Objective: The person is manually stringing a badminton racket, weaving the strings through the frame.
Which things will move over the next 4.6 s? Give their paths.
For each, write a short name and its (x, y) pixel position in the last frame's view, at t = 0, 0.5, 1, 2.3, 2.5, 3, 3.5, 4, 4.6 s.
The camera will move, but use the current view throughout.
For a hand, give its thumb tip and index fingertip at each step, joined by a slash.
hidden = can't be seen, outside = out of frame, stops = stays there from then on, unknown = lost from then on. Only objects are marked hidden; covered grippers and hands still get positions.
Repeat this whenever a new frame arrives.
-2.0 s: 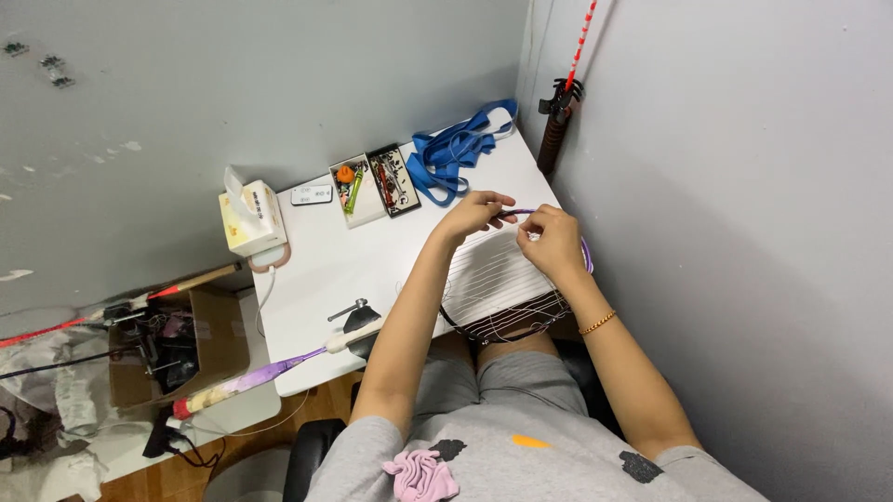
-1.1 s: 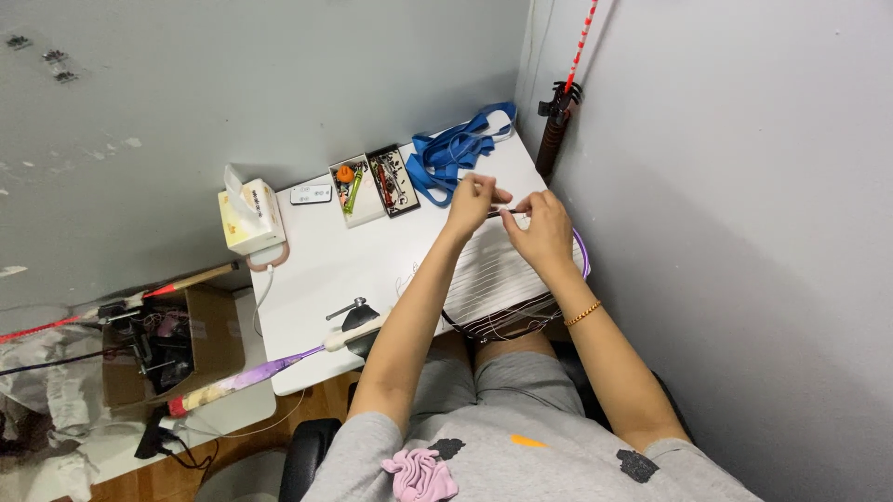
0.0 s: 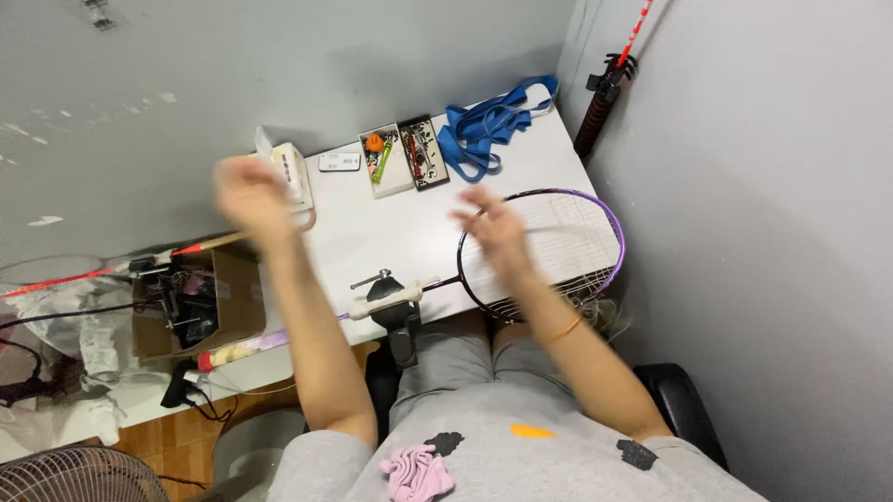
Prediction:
thin white racket string: (453, 212) (460, 206) (430, 227) (584, 285) (598, 294) (410, 223) (363, 221) (373, 240) (389, 234)
left hand: (257, 163)/(265, 171) (425, 157)/(427, 164) (320, 158)/(325, 142) (454, 186)/(462, 195) (444, 181)/(452, 192) (230, 192)/(227, 185) (303, 191)/(297, 184) (302, 194)/(305, 181) (361, 182)/(378, 180)
right hand: (471, 216)/(472, 189) (492, 184)/(487, 177) (461, 207)/(459, 182) (622, 298)/(622, 303) (725, 333)/(725, 333) (551, 226)/(518, 228) (445, 180)/(434, 187) (494, 192)/(487, 177) (441, 275)/(430, 269)

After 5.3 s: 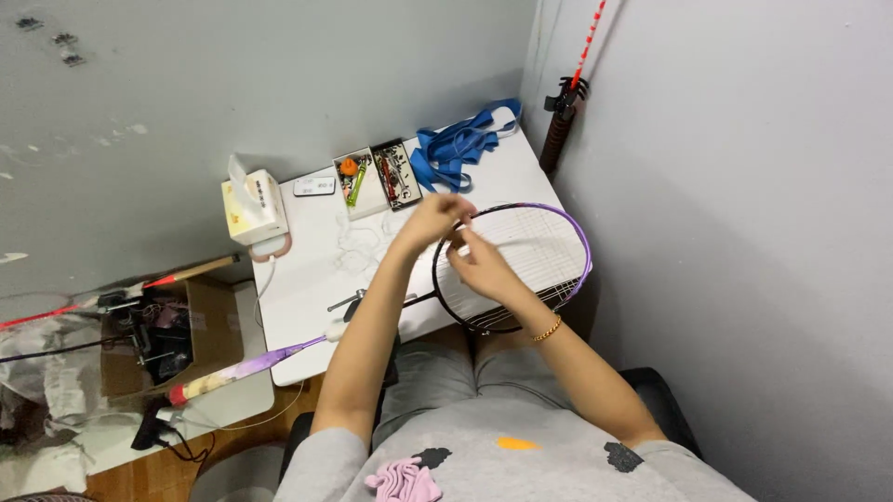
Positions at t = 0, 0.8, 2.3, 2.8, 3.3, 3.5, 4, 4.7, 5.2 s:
thin white racket string: (363, 245) (378, 233) (383, 227) (409, 230) (434, 236) (437, 232) (438, 229) (437, 229) (472, 256)
left hand: (466, 207)/(473, 213) (495, 197)/(494, 197) (506, 212)/(507, 208) (490, 236)/(490, 237) (547, 364)/(547, 363) (541, 348)/(547, 348) (540, 328)/(544, 300) (547, 311)/(556, 319) (399, 250)/(406, 260)
right hand: (448, 253)/(446, 237) (522, 165)/(520, 171) (520, 162)/(516, 175) (497, 245)/(496, 233) (542, 278)/(532, 270) (540, 287)/(535, 286) (547, 294)/(548, 291) (552, 299)/(553, 301) (543, 299)/(549, 314)

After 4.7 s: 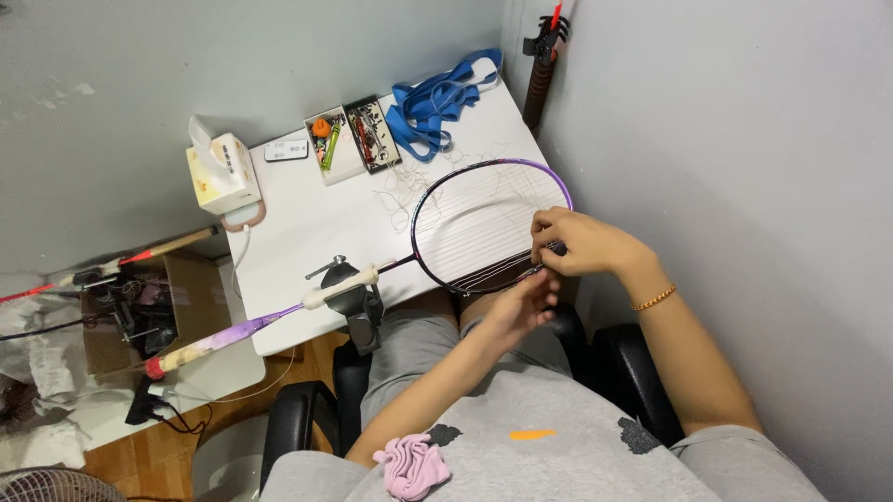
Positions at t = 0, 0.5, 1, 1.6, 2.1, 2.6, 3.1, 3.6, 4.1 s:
thin white racket string: (426, 192) (462, 216) (488, 226) (518, 192) (489, 203) (494, 208) (464, 239) (466, 238) (385, 231)
left hand: (541, 272)/(551, 279) (385, 214)/(393, 223) (298, 216)/(302, 218) (542, 310)/(546, 299) (248, 158)/(266, 169) (337, 205)/(311, 177) (365, 257)/(379, 246) (421, 242)/(422, 221) (186, 181)/(208, 192)
right hand: (546, 258)/(547, 260) (536, 258)/(543, 273) (585, 271)/(600, 289) (502, 227)/(504, 248) (530, 275)/(537, 280) (524, 249)/(526, 264) (477, 272)/(489, 276) (499, 276)/(497, 287) (540, 272)/(543, 270)

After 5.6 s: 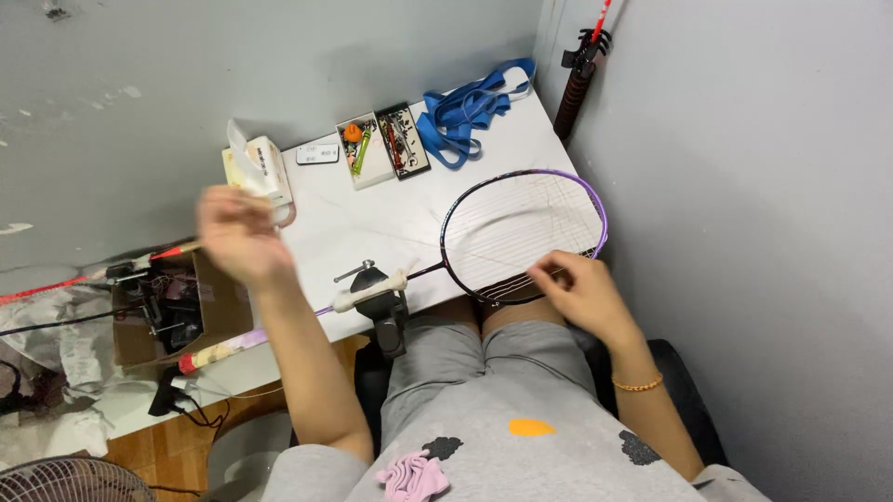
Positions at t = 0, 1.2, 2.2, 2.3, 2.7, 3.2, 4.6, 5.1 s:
thin white racket string: (405, 245) (394, 224) (393, 220) (393, 219) (391, 219) (389, 217) (390, 234) (478, 259)
left hand: (233, 204)/(235, 218) (483, 291)/(473, 293) (468, 292)/(457, 295) (467, 291)/(455, 296) (464, 293)/(451, 298) (459, 300)/(451, 299) (250, 153)/(276, 160) (451, 206)/(461, 202)
right hand: (530, 274)/(532, 274) (505, 166)/(519, 179) (518, 157)/(526, 161) (510, 151)/(523, 164) (515, 109)/(532, 140) (545, 65)/(528, 85) (576, 248)/(577, 256) (511, 336)/(508, 337)

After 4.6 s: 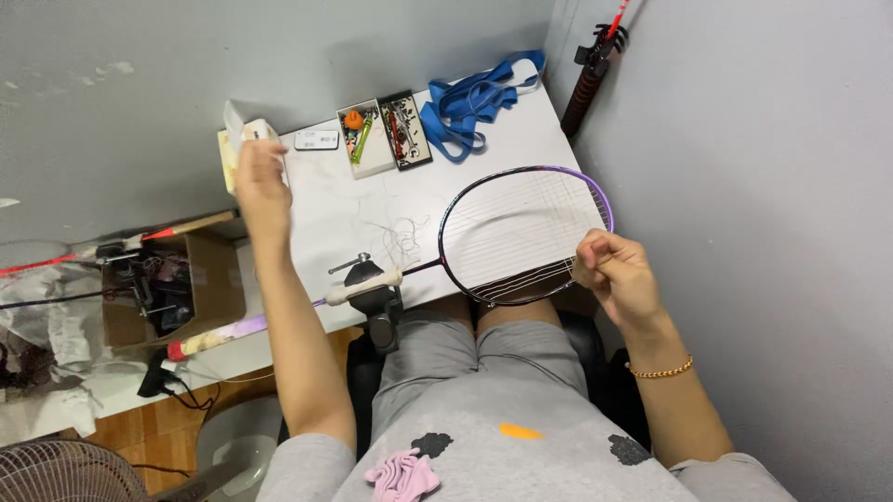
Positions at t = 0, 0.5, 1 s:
thin white racket string: (398, 237) (486, 268) (489, 276)
left hand: (258, 147)/(285, 155) (463, 212)/(473, 208) (494, 222)/(501, 208)
right hand: (588, 261)/(588, 270) (516, 347)/(513, 348) (524, 335)/(524, 334)

